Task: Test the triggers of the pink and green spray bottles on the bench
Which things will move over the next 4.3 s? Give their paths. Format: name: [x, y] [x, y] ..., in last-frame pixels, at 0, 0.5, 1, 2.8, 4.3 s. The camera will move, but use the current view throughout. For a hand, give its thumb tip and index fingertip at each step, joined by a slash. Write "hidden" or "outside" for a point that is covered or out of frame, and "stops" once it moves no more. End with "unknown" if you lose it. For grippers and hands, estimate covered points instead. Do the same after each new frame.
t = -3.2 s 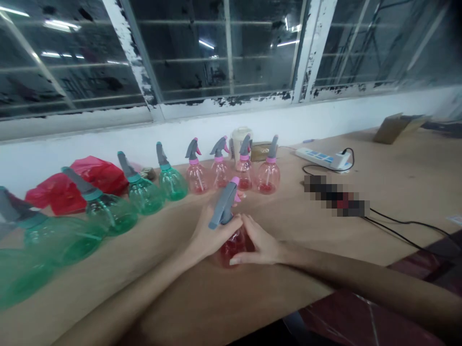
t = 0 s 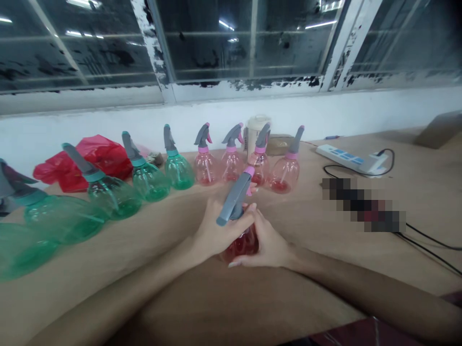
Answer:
left hand: [252, 206]/[256, 209] [251, 209]/[252, 204] [252, 207]/[253, 212] [255, 206]/[255, 199] [265, 218]/[253, 193]
right hand: [230, 271]/[234, 204] [230, 278]/[230, 213] [229, 273]/[228, 213] [229, 272]/[229, 214] [227, 257]/[237, 211]

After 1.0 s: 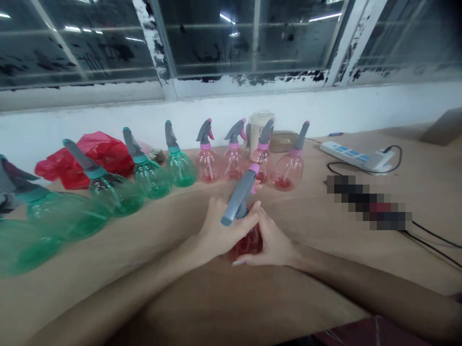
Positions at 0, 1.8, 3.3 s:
left hand: [256, 205]/[257, 209] [259, 203]/[259, 196] [269, 216]/[257, 190]
right hand: [232, 271]/[231, 210] [232, 270]/[232, 211] [230, 254]/[240, 209]

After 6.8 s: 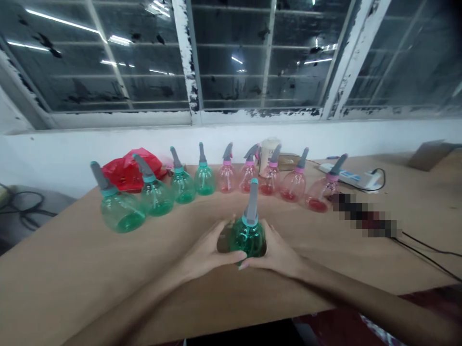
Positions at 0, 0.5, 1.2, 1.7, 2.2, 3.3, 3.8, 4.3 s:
left hand: [245, 253]/[239, 216] [255, 206]/[255, 196] [259, 209]/[267, 193] [262, 204]/[262, 196] stops
right hand: [240, 269]/[245, 228] [239, 251]/[248, 213] [241, 258]/[244, 214] [240, 259]/[243, 201] [241, 259]/[245, 209] stops

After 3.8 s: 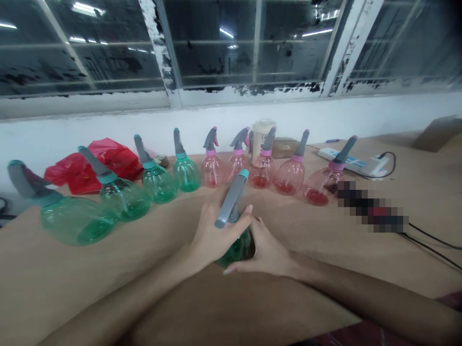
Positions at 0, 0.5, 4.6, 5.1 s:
green spray bottle: [234, 235] [233, 236] [234, 238] [223, 247]

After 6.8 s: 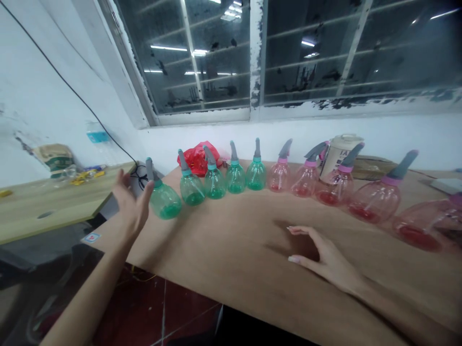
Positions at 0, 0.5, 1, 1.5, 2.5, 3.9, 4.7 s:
green spray bottle: [191, 185] [190, 183] [189, 183] [189, 184] [248, 227] [260, 233] [334, 246]
left hand: [151, 182]/[122, 170] [201, 183]/[195, 171] [200, 179]/[193, 168] [197, 178]/[194, 167] [251, 233]/[257, 212] [172, 203]/[144, 197] [335, 284]/[339, 235]
right hand: [291, 256]/[292, 232] [290, 254]/[291, 233] [289, 255]/[291, 234] [289, 254]/[290, 234] [237, 253]/[247, 214] [251, 260]/[260, 216] unknown

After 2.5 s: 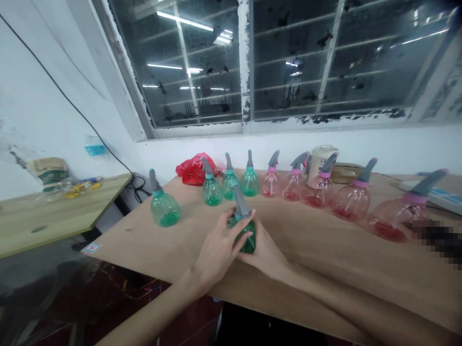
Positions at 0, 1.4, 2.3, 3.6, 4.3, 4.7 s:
green spray bottle: [245, 229] [255, 235] [319, 241] [300, 228] stops
left hand: [246, 232]/[252, 214] [173, 211]/[147, 206] [320, 274]/[322, 231] [306, 259]/[295, 217] [308, 260]/[297, 215] [312, 251]/[299, 214]
right hand: [236, 252]/[243, 218] [248, 259]/[255, 219] unknown

